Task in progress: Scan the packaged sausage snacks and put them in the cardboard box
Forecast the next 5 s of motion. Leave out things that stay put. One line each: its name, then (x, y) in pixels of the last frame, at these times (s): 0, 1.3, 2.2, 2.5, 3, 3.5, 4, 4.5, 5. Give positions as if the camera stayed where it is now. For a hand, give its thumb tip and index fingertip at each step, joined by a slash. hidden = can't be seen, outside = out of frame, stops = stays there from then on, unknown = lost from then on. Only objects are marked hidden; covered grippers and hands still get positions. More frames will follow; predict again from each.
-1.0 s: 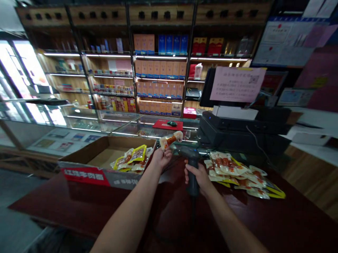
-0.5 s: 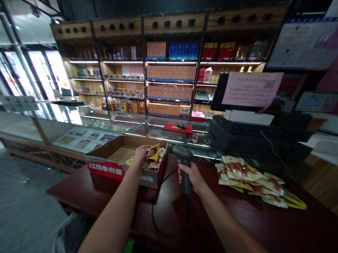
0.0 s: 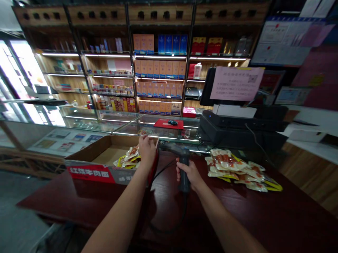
black barcode scanner: (184, 166) (226, 172) (217, 178) (217, 178) (212, 175) (175, 164) (174, 165) (211, 170) (211, 173)
white sausage snack packet: hidden (198, 164) (187, 158) (187, 157) (186, 152) (147, 143) hidden hidden hidden
left hand: (152, 141)/(155, 140) (196, 167)/(192, 166) (181, 154)/(177, 155) (180, 154)/(177, 155) (178, 149)/(176, 151) (141, 144)/(141, 140) (149, 144)/(149, 141) (186, 163)/(181, 163) (183, 165)/(179, 161)
right hand: (177, 163)/(178, 161) (220, 170)/(219, 175) (210, 174)/(211, 174) (210, 174)/(211, 174) (205, 170)/(204, 169) (168, 161)/(169, 160) (168, 163)/(168, 161) (204, 165)/(204, 165) (205, 169)/(204, 168)

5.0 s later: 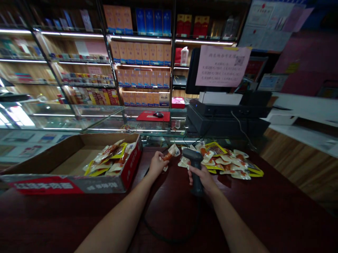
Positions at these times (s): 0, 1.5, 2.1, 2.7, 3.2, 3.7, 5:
black barcode scanner: (195, 169) (185, 170) (148, 164) (165, 165) (200, 166) (200, 169) (192, 175)
white sausage snack packet: (170, 155) (161, 146) (109, 147) hidden hidden hidden hidden
white sausage snack packet: hidden hidden (189, 167) (189, 167) (188, 159) (186, 158) (177, 150)
left hand: (168, 161)/(163, 157) (161, 153)/(157, 150) (118, 149)/(113, 145) (139, 145)/(137, 143) (190, 167)/(186, 171) (174, 156)/(175, 158) (166, 152)/(166, 154)
right hand: (189, 166)/(189, 164) (177, 165)/(178, 162) (138, 162)/(140, 159) (157, 162)/(159, 159) (194, 162)/(194, 165) (194, 165)/(193, 163) (185, 174)/(184, 170)

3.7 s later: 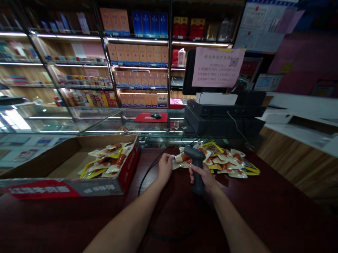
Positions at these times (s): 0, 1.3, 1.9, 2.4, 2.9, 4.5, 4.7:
black barcode scanner: (197, 169) (189, 175) (169, 168) (141, 168) (167, 168) (199, 172) (198, 171)
white sausage snack packet: (183, 158) (174, 151) (147, 136) (113, 150) hidden hidden hidden
white sausage snack packet: hidden hidden hidden (181, 156) (181, 156) (171, 152) (171, 152)
left hand: (172, 156)/(172, 158) (163, 153)/(164, 155) (134, 140)/(135, 141) (103, 147)/(98, 144) (148, 149)/(148, 145) (157, 151)/(157, 152) (157, 151)/(157, 152)
right hand: (191, 165)/(190, 163) (182, 174)/(181, 170) (159, 164)/(161, 161) (129, 168)/(133, 163) (158, 165)/(160, 162) (192, 168)/(193, 167) (192, 168)/(193, 167)

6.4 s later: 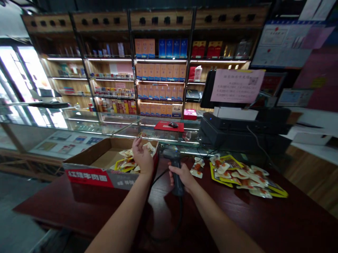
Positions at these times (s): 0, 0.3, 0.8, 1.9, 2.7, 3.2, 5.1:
black barcode scanner: (176, 169) (201, 176) (217, 178) (215, 180) (215, 180) (197, 175) (270, 180)
white sausage snack packet: (198, 167) (198, 167) (199, 165) (189, 157) (188, 157) (165, 143) hidden
pile of white and yellow snack packets: (246, 176) (246, 176) (246, 176) (246, 176) (246, 176) (246, 176) (234, 174)
left hand: (145, 146)/(142, 139) (185, 162)/(185, 161) (197, 171)/(191, 168) (179, 157)/(178, 156) (179, 157)/(177, 156) (157, 143)/(155, 142) (234, 169)/(228, 161)
right hand: (169, 166)/(169, 164) (194, 169)/(194, 168) (211, 173)/(210, 172) (209, 175)/(209, 174) (208, 175)/(208, 174) (190, 169)/(188, 168) (264, 177)/(261, 177)

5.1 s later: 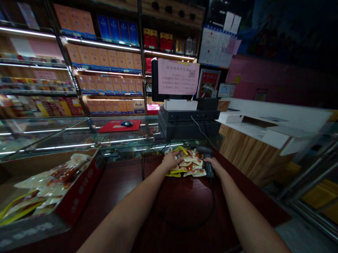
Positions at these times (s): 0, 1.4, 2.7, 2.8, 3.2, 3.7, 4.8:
black barcode scanner: (208, 161) (187, 164) (180, 168) (178, 168) (157, 172) (158, 175) (155, 179)
white sausage snack packet: hidden (175, 154) (132, 153) (130, 156) (115, 161) (127, 167) (119, 165)
pile of white and yellow snack packets: (185, 163) (147, 177) stops
left hand: (183, 159)/(179, 152) (171, 157)/(167, 153) (122, 166)/(124, 156) (119, 165)/(119, 160) (104, 164)/(106, 165) (125, 173)/(124, 176) (110, 168)/(111, 169)
right hand: (204, 160)/(203, 159) (185, 160)/(182, 158) (177, 165)/(175, 161) (174, 164)/(171, 161) (152, 168)/(151, 167) (154, 172)/(153, 173) (148, 177)/(149, 181)

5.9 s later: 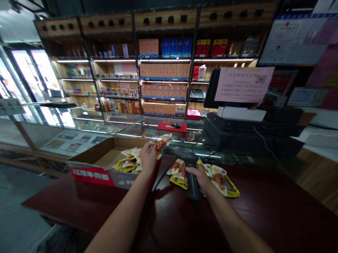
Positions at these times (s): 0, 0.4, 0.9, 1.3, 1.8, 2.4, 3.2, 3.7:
black barcode scanner: (191, 174) (180, 171) (197, 173) (211, 177) (207, 180) (208, 180) (206, 180) (203, 179)
white sausage snack packet: (162, 143) (148, 149) hidden hidden hidden hidden hidden hidden
white sausage snack packet: (176, 167) (176, 167) (176, 167) (176, 167) (182, 163) (179, 161) (183, 155) (176, 151)
left hand: (155, 146)/(156, 147) (150, 155)/(154, 150) unknown
right hand: (186, 168)/(185, 170) (174, 166)/(172, 164) (192, 167)/(192, 167) (206, 172)/(204, 172) (203, 176)/(200, 174) (204, 176)/(201, 174) (200, 176)/(199, 175) (197, 174)/(196, 174)

